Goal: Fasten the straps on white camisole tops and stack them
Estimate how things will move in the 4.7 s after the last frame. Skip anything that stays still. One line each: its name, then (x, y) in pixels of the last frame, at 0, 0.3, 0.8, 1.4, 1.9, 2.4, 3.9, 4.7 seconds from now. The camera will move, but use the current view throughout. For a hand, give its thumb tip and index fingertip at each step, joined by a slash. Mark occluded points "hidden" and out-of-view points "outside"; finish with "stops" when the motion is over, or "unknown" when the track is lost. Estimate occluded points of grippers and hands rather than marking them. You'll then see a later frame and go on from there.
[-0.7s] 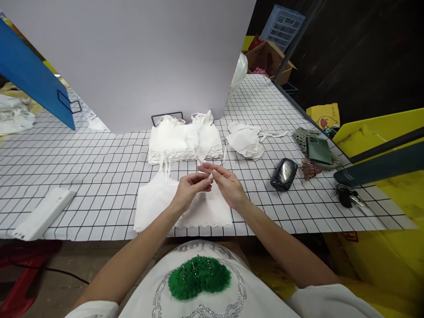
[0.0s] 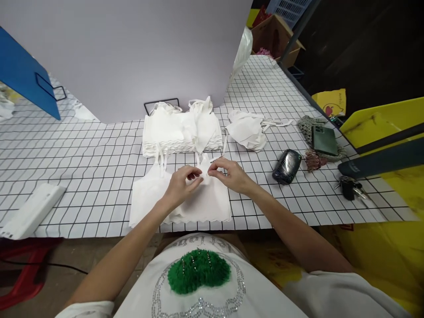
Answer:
white scalloped camisole top: (246, 129) (246, 129) (246, 129) (246, 129) (246, 129) (246, 129) (246, 129) (317, 77)
left hand: (203, 179)/(202, 176) (197, 186)/(194, 182) (199, 184)/(196, 186) (199, 185)/(197, 187) (200, 185)/(197, 186) (200, 183)/(197, 187) (140, 204)/(136, 185) (137, 180)/(140, 169)
right hand: (209, 171)/(210, 176) (207, 174)/(206, 177) (200, 177)/(200, 182) (199, 178)/(199, 183) (201, 179)/(201, 184) (202, 178)/(205, 183) (235, 171)/(230, 167) outside/(342, 3)

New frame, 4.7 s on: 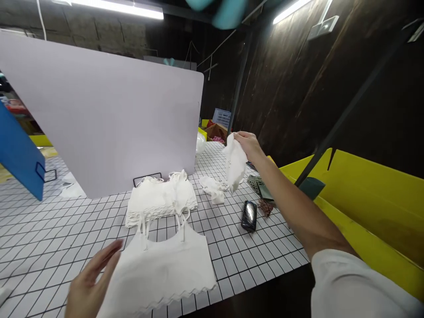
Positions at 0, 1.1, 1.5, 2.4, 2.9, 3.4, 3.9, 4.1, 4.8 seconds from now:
white scalloped camisole top: (235, 163) (158, 200) (159, 201) (162, 191) (157, 201) (160, 182) (157, 162) (159, 175) (163, 238)
left hand: (124, 246)/(126, 236) (118, 166)/(127, 169) (123, 179)/(132, 189) (129, 174)/(127, 182) (85, 219)/(88, 213) (107, 157)/(92, 158) (112, 154)/(105, 149) (119, 162)/(115, 162) (111, 275)/(121, 265)
right hand: (229, 134)/(228, 141) (178, 169)/(180, 171) (165, 166)/(166, 171) (184, 172)/(189, 173) (200, 162)/(204, 159) (197, 154)/(202, 152) (191, 153)/(193, 147) (187, 158)/(192, 158) (206, 229)/(203, 232)

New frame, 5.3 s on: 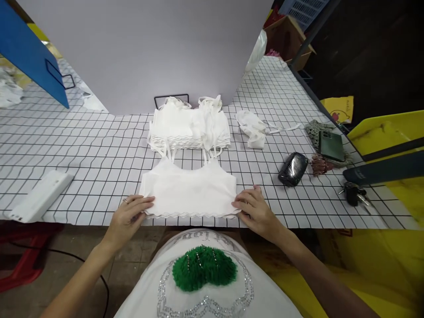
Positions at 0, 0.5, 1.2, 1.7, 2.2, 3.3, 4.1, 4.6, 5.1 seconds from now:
white scalloped camisole top: (189, 192) (190, 192) (187, 192) (187, 194) (184, 202) (184, 196) (188, 193) stops
left hand: (143, 208)/(153, 205) (155, 196)/(150, 182) (159, 149)/(153, 158) (160, 146)/(155, 156) (168, 159)/(162, 170) (167, 157)/(167, 161) (174, 176)/(169, 173) (173, 175)/(173, 177) (172, 174)/(173, 177)
right hand: (238, 209)/(231, 202) (220, 216)/(218, 191) (216, 215)/(213, 192) (186, 161)/(178, 159) (150, 132)/(154, 140) (166, 159)/(163, 161) (179, 157)/(180, 159) (175, 169)/(175, 172) (176, 170)/(175, 173)

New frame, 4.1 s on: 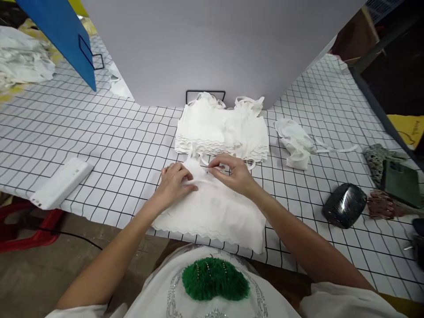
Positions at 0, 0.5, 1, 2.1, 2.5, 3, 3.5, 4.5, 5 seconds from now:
left hand: (196, 186)/(191, 181) (195, 184)/(195, 186) (195, 184)/(196, 187) (195, 189)/(191, 188) (186, 187)/(183, 178) (171, 220)/(173, 199) (157, 214)/(162, 210) (158, 207)/(159, 193) (160, 199)/(162, 193)
right hand: (209, 168)/(210, 171) (201, 180)/(200, 184) (201, 181)/(199, 185) (199, 150)/(207, 158) (195, 130)/(194, 137) (244, 229)/(247, 203) (258, 246)/(254, 240) (260, 215)/(266, 220) (263, 210)/(264, 217)

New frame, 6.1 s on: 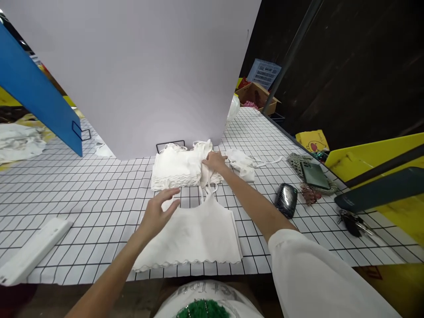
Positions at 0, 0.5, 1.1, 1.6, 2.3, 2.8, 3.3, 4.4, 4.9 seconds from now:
left hand: (180, 200)/(182, 192) (219, 170)/(214, 170) (209, 171)/(206, 172) (212, 164)/(211, 169) (214, 181)/(213, 189) (215, 195)/(220, 197) (212, 194)/(217, 200) (214, 201)/(211, 204) (206, 221)/(203, 220)
right hand: (204, 161)/(206, 162) (206, 155)/(207, 160) (214, 172)/(214, 175) (213, 171)/(212, 173) (225, 154)/(217, 160) (213, 209)/(216, 213) (211, 236)/(211, 238) (211, 202)/(210, 203) (211, 209)/(212, 213)

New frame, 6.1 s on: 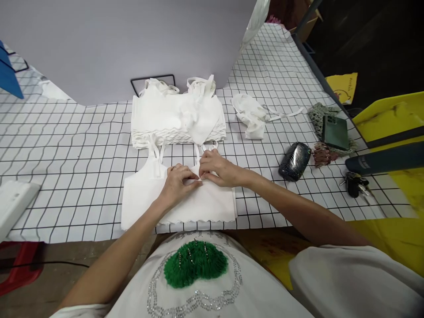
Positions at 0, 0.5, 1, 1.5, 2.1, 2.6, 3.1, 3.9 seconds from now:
white scalloped camisole top: (250, 115) (250, 115) (250, 115) (269, 99) (217, 136) (115, 102) (142, 112) (175, 156)
left hand: (200, 182)/(197, 184) (200, 184)/(196, 185) (196, 183)/(195, 176) (183, 170)/(183, 160) unknown
right hand: (202, 174)/(204, 180) (195, 164)/(204, 164) (202, 125)/(204, 129) (279, 88)/(273, 96) unknown

